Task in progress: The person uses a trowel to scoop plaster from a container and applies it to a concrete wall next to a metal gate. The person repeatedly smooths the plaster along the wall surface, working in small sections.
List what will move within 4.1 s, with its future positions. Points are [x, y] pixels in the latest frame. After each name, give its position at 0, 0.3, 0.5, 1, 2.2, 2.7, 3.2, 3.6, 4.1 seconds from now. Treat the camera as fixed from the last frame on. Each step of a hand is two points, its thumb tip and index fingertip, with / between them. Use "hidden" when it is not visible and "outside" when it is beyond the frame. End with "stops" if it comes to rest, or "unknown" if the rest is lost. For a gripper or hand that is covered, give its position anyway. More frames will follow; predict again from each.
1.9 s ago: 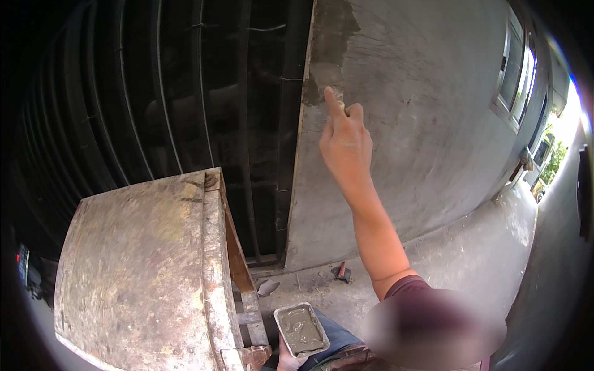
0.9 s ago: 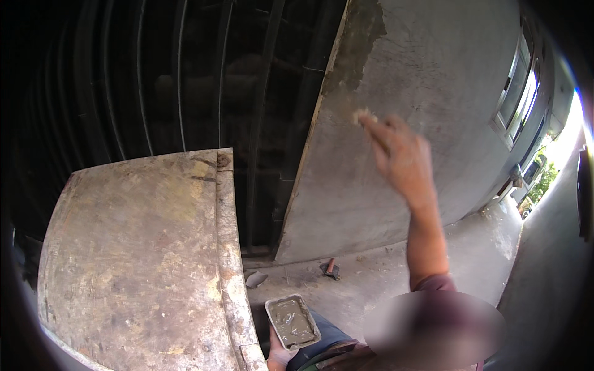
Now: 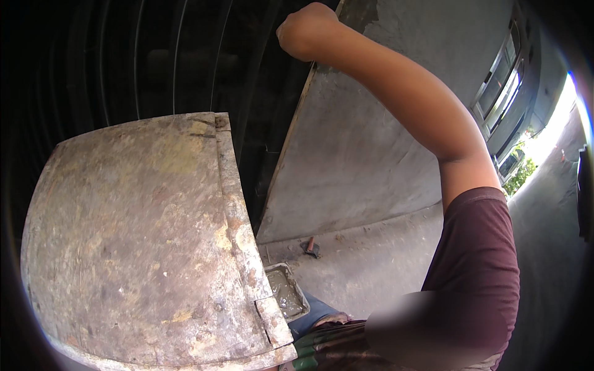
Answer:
yellow-handled trowel: [337, 58] [334, 49] hidden hidden hidden [307, 67] [316, 107] [328, 90] [320, 105]
right hand: [302, 46]/[299, 45] [317, 81]/[310, 78] [316, 95]/[310, 91] [316, 98]/[315, 92] [317, 96]/[317, 91] [307, 82]/[303, 79] [332, 142]/[328, 105] [320, 121]/[330, 88] [311, 132]/[320, 103]

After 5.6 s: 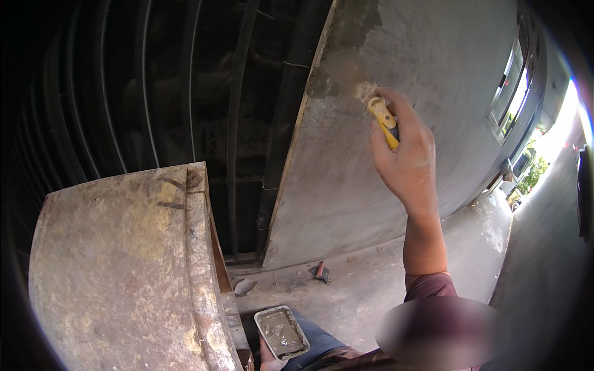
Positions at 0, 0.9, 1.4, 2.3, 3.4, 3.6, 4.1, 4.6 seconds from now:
yellow-handled trowel: [369, 96] [269, 178] [284, 94] [286, 113] [286, 119] [282, 141] [374, 235] [340, 248]
plastic container of plaster: [281, 332] [275, 333] [278, 333] [277, 333] [276, 333] [276, 334] [274, 332] [298, 347]
left hand: [257, 331]/[275, 322] [254, 331]/[270, 322] [259, 329]/[274, 322] [257, 330]/[273, 322] [255, 330]/[272, 321] [256, 330]/[271, 321] [251, 331]/[265, 322] [271, 346]/[288, 335]
right hand: [378, 123]/[378, 92] [278, 167]/[277, 156] [252, 134]/[248, 132] [261, 149]/[259, 141] [262, 154]/[257, 147] [261, 177]/[256, 170] [356, 231]/[361, 225] [323, 259]/[323, 253]

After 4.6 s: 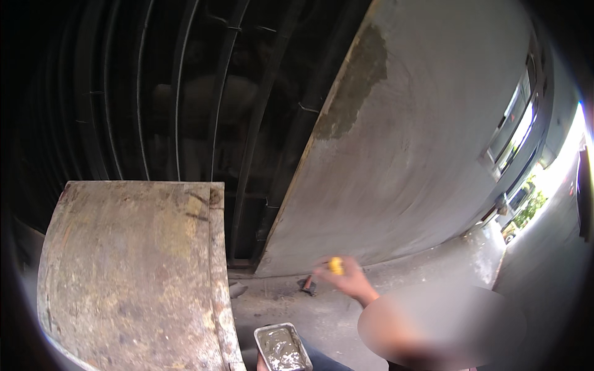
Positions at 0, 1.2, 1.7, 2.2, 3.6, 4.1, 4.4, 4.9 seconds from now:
yellow-handled trowel: [329, 265] [142, 217] [135, 212] [152, 210] [175, 244] [328, 312] [157, 192] [295, 190]
plastic container of plaster: [282, 349] hidden hidden hidden hidden [79, 182] [214, 170] [271, 189]
right hand: [314, 272]/[315, 268] [128, 229]/[147, 203] [122, 233]/[147, 210] [138, 234]/[159, 209] [206, 212]/[211, 239] unknown

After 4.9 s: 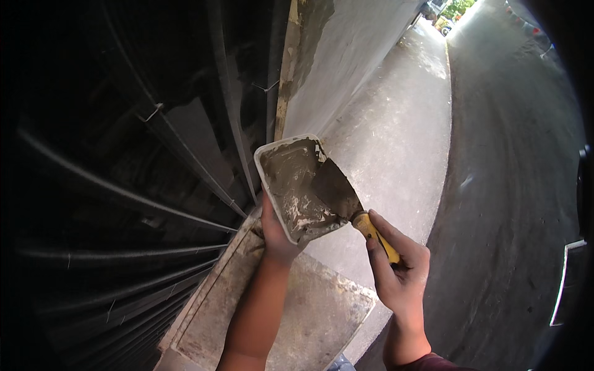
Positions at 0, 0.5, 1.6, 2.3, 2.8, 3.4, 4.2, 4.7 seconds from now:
yellow-handled trowel: [356, 216] [349, 209] [319, 215] [351, 170] [329, 108] [334, 92] [337, 118] [338, 107]
plastic container of plaster: [300, 189] [291, 184] [297, 189] [287, 191] [286, 190] stops
left hand: [266, 186]/[297, 166] [270, 192]/[282, 165] [263, 190]/[292, 168] [251, 195]/[280, 170] [259, 198]/[268, 175] [260, 200]/[271, 178] [274, 201]/[266, 178] [290, 207]/[266, 178]
right hand: [374, 241]/[375, 214] [367, 234]/[366, 210] [333, 237]/[334, 215] [364, 190]/[350, 175] [334, 128]/[332, 100] [355, 113]/[332, 93] [339, 135]/[339, 112] [339, 118]/[334, 116]

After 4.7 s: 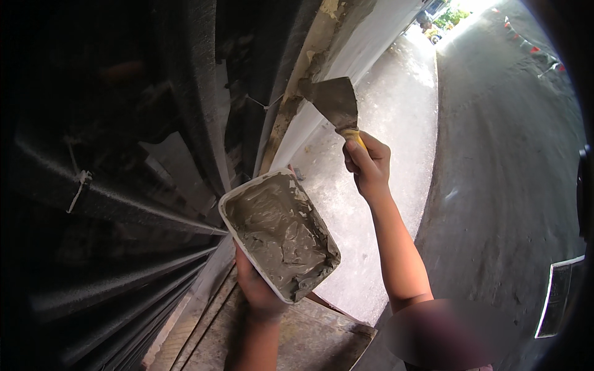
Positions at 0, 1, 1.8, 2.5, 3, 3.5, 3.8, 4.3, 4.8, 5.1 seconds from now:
yellow-handled trowel: [346, 128] [340, 126] [366, 118] [393, 126] [355, 109] [358, 133] [334, 132] [341, 151] [319, 146] [318, 165]
right hand: [347, 143]/[339, 137] [363, 146]/[349, 122] [386, 137]/[375, 119] [392, 153]/[399, 120] [355, 147]/[345, 115] [355, 170]/[343, 135] [332, 167]/[323, 135] [335, 179]/[327, 154] [325, 181]/[309, 148] [327, 195]/[310, 167]

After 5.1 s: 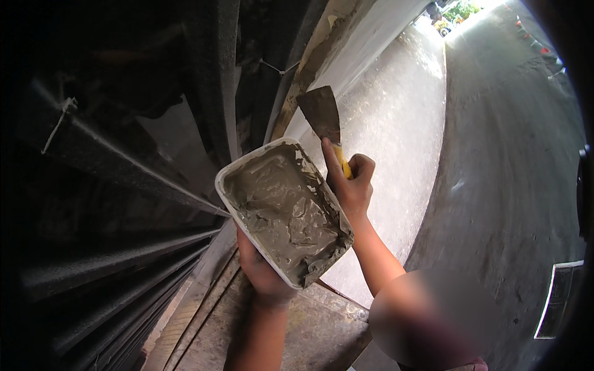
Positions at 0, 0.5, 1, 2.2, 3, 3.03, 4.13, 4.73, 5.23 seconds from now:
yellow-handled trowel: [331, 141] [329, 126] [339, 129] [329, 105] [310, 107] [309, 110] [387, 112] [386, 86] [385, 73]
plastic container of plaster: [284, 212] [285, 213] [284, 213] [269, 222] [271, 222] [272, 222] [278, 216] [283, 214] [283, 215]
left hand: [307, 242]/[255, 198] [312, 247]/[255, 197] [307, 246]/[255, 198] [216, 248]/[242, 213] [215, 252]/[245, 214] [216, 251]/[246, 213] [237, 235]/[255, 203] [271, 237]/[262, 200] [265, 230]/[263, 199]
right hand: [340, 173]/[324, 141] [333, 156]/[318, 126] [335, 157]/[326, 130] [314, 121]/[329, 103] [297, 135]/[310, 111] [296, 136]/[308, 112] [364, 132]/[389, 108] [405, 107]/[400, 97] [400, 89]/[397, 91]

